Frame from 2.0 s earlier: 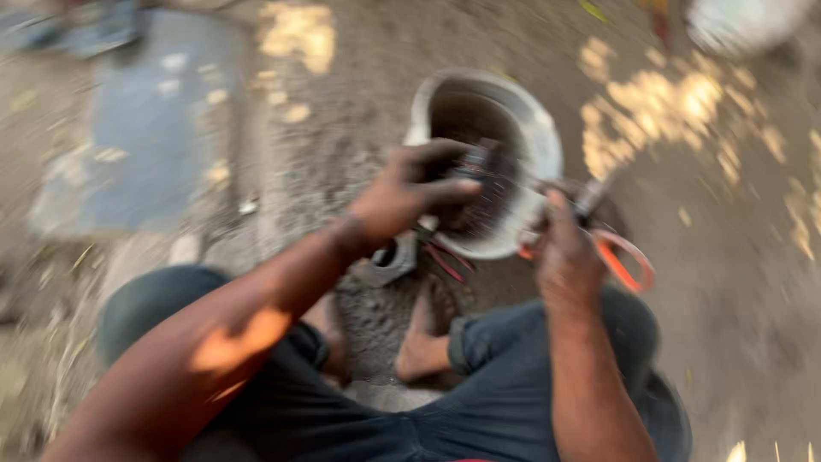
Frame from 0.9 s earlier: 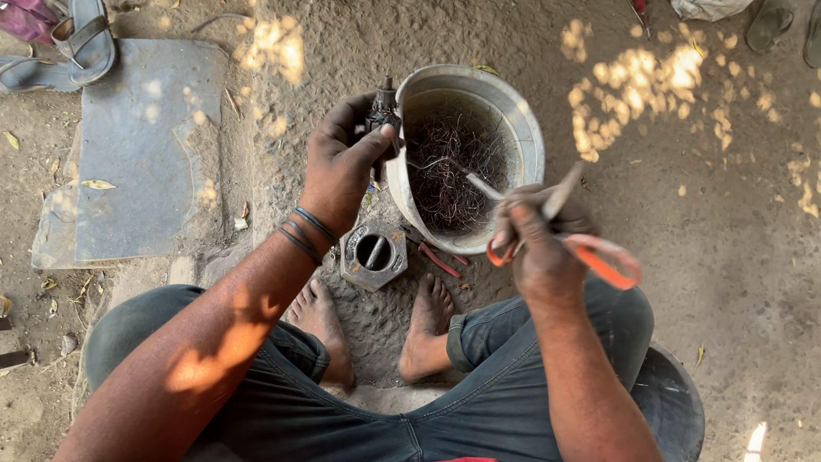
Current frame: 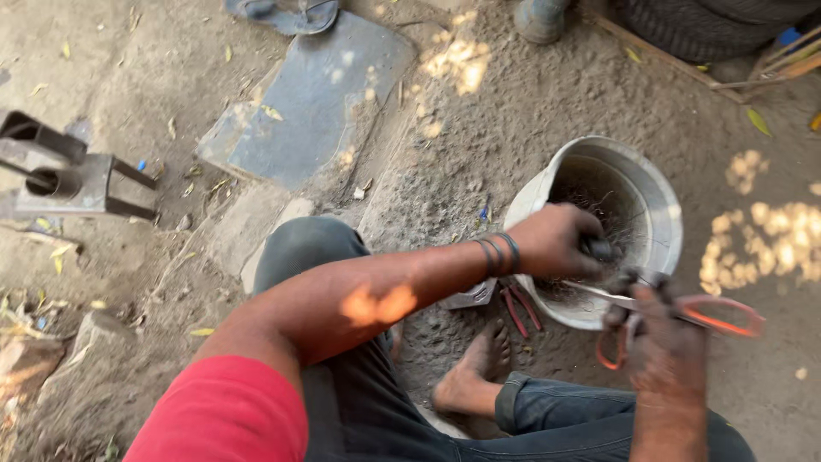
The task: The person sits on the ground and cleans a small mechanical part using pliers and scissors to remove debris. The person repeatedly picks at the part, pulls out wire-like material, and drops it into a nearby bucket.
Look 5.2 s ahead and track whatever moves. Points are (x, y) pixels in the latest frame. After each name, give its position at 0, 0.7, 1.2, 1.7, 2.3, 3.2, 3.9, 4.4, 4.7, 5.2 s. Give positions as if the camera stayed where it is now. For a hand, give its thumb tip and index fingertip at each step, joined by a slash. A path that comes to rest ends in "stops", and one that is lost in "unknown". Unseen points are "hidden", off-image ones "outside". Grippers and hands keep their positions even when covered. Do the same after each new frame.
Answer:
small dark motor armature with copper windings: (595, 248) (583, 210) (591, 220) (593, 236) (596, 256) (597, 213) (555, 196) (582, 205) (575, 219) (589, 240)
orange-handled scissors: (661, 311) (678, 317) (716, 267) (605, 330) (680, 320) (617, 295) (625, 260) (660, 291) (691, 333) (666, 331)
left hand: (598, 275)/(594, 249) (583, 241)/(581, 207) (586, 254)/(595, 215) (597, 326)/(645, 288) (598, 290)/(598, 273) (617, 244)/(599, 222) (559, 187)/(598, 174) (572, 233)/(612, 181) (572, 255)/(595, 206) (586, 282)/(626, 221)
right hand: (640, 291)/(636, 282) (620, 307)/(660, 299) (659, 257)/(651, 254) (589, 322)/(589, 311) (677, 284)/(668, 301) (604, 273)/(605, 282) (600, 262)/(644, 255) (625, 276)/(611, 280) (649, 294)/(648, 281) (626, 285)/(625, 273)

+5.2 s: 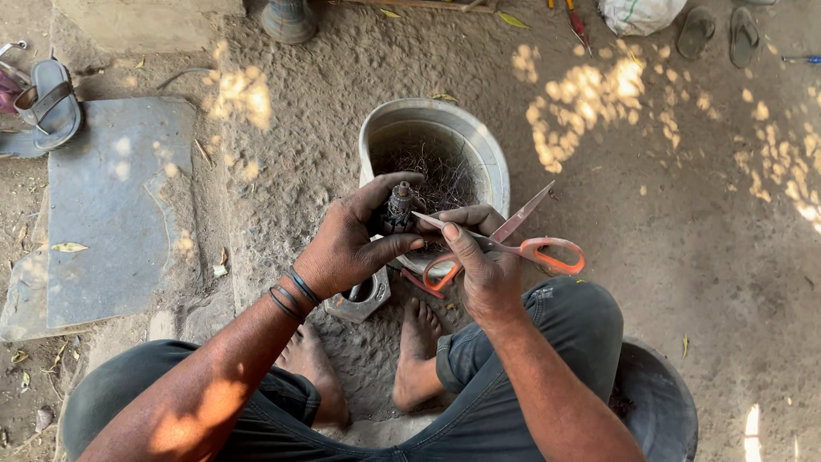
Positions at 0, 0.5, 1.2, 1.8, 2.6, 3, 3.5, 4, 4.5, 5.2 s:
small dark motor armature with copper windings: (399, 212) (404, 225) (415, 231) (410, 222) (409, 218) (405, 218) (397, 220) (398, 219) (397, 212) (372, 192)
orange-handled scissors: (498, 246) (480, 241) (483, 236) (508, 236) (511, 248) (505, 250) (496, 256) (495, 254) (482, 275) (498, 241)
left hand: (418, 247)/(416, 179) (420, 260)/(427, 196) (428, 274)/(426, 209) (410, 246)/(419, 190) (419, 250)/(411, 187) (425, 255)/(411, 182) (429, 254)/(415, 178) (429, 252)/(413, 178) (417, 237)/(403, 176) (396, 210)/(383, 152)
right hand: (450, 229)/(447, 218) (439, 232)/(432, 225) (455, 225)/(446, 231) (474, 221)/(465, 219) (461, 231)/(462, 222) (454, 236)/(454, 227) (447, 239)/(442, 229) (453, 236)/(446, 229) (429, 234)/(431, 229) (460, 208)/(451, 195)

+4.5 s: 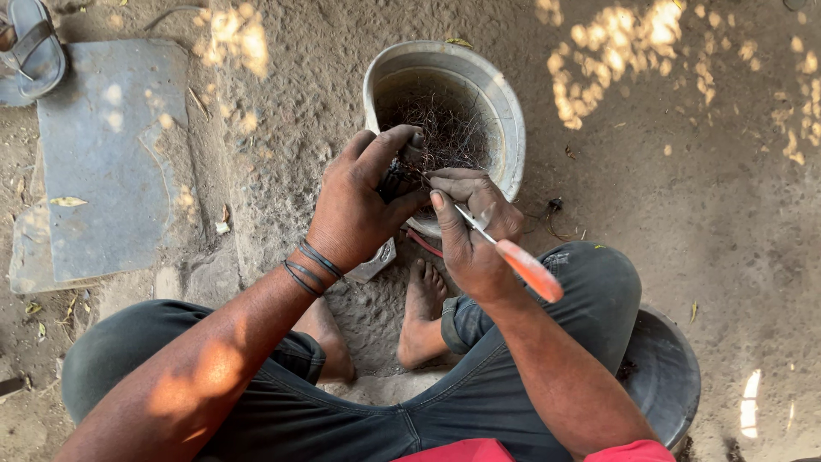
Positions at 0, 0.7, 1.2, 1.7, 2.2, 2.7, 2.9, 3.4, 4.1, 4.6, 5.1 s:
small dark motor armature with copper windings: (403, 169) (376, 147) (410, 192) (394, 166) (387, 152) (395, 159) (402, 168) (365, 153) (369, 149) (393, 160) (381, 165)
orange-handled scissors: (494, 240) (512, 203) (492, 221) (480, 229) (488, 232) (509, 212) (475, 224) (506, 210) (469, 218) (458, 226) (510, 198)
left hand: (425, 198)/(410, 129) (402, 168)/(388, 101) (407, 173)/(424, 147) (374, 153)/(387, 123) (396, 156)/(388, 127) (404, 160)/(395, 135) (416, 174)/(406, 146) (343, 133)/(376, 120) (375, 132)/(358, 119) (398, 154)/(389, 139) (362, 138)/(388, 139)
right hand: (438, 194)/(440, 189) (472, 166)/(463, 152) (437, 194)/(436, 186) (435, 191)/(440, 190) (446, 204)/(448, 200) (462, 207)/(466, 180) (431, 206)/(441, 194) (468, 184)/(473, 185) (415, 215)/(432, 185) (417, 200)/(426, 195) (477, 167)/(480, 174)

